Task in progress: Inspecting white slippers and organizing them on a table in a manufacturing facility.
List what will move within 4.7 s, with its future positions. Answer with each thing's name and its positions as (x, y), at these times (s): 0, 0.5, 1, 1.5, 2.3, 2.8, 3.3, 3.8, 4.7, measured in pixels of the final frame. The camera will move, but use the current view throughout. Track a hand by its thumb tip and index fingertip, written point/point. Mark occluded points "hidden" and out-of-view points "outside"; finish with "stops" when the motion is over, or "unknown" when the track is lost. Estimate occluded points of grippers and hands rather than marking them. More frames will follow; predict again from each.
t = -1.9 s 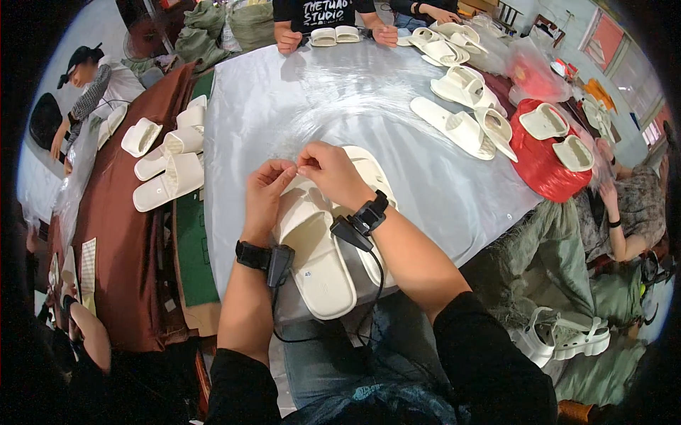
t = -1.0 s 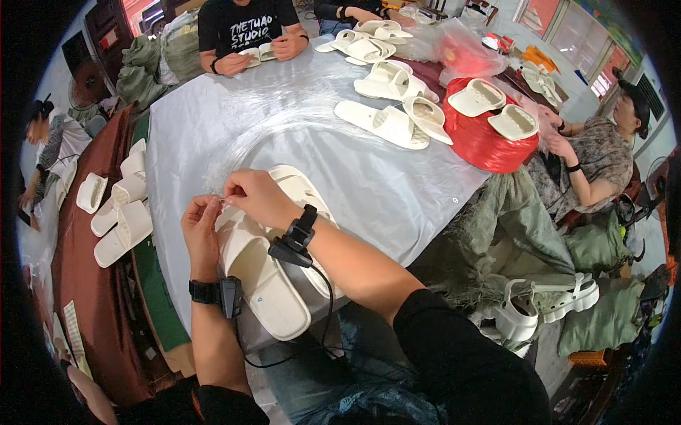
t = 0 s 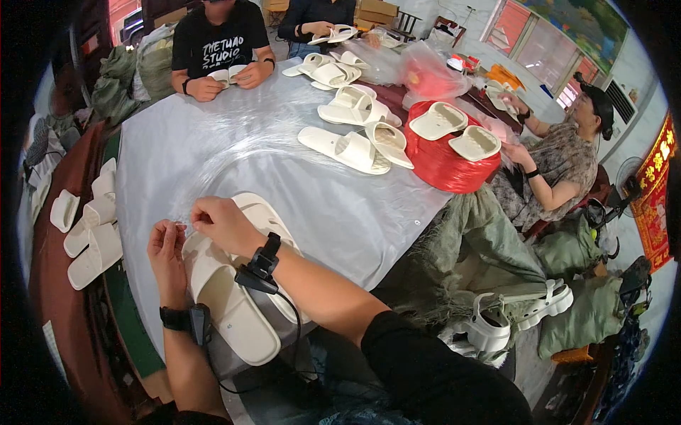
left hand: (169, 225)/(173, 226) (169, 226)/(172, 227) (170, 226)/(173, 225) (170, 225)/(173, 226) (183, 227)/(183, 225) (191, 230)/(191, 230) (190, 229)/(189, 227) (189, 229)/(189, 227) (204, 221)/(205, 221)

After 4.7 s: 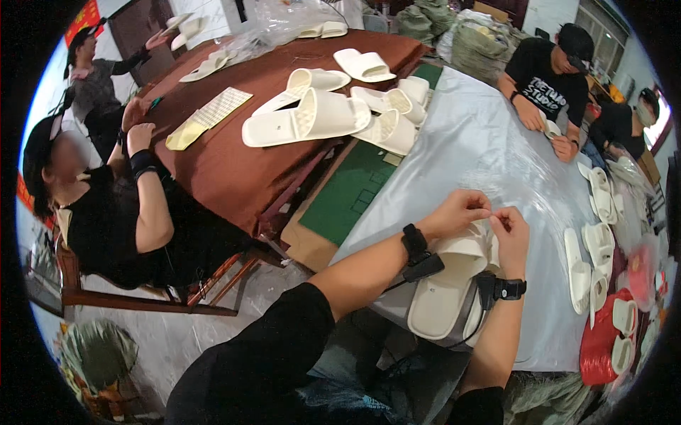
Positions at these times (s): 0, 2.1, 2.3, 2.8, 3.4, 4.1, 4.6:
pair of white slippers: (455, 276) (621, 263) (618, 256) stops
white slipper: (306, 119) (306, 119) (306, 119) (300, 121) (369, 147) (463, 323) (467, 322)
white slipper: (302, 89) (302, 89) (302, 89) (302, 89) (310, 127) (451, 240) (431, 257)
left hand: (489, 213)/(488, 214) (471, 196)/(473, 192) (461, 196)/(463, 192) (373, 104)/(368, 78) (389, 150)/(396, 126) (433, 227)/(444, 208) (400, 261)/(391, 251)
right hand: (493, 219)/(495, 218) (623, 255)/(631, 253) (581, 269)/(589, 265) (524, 311)/(531, 294) (487, 323)/(496, 302) (476, 348)/(513, 332) (474, 348)/(506, 329)

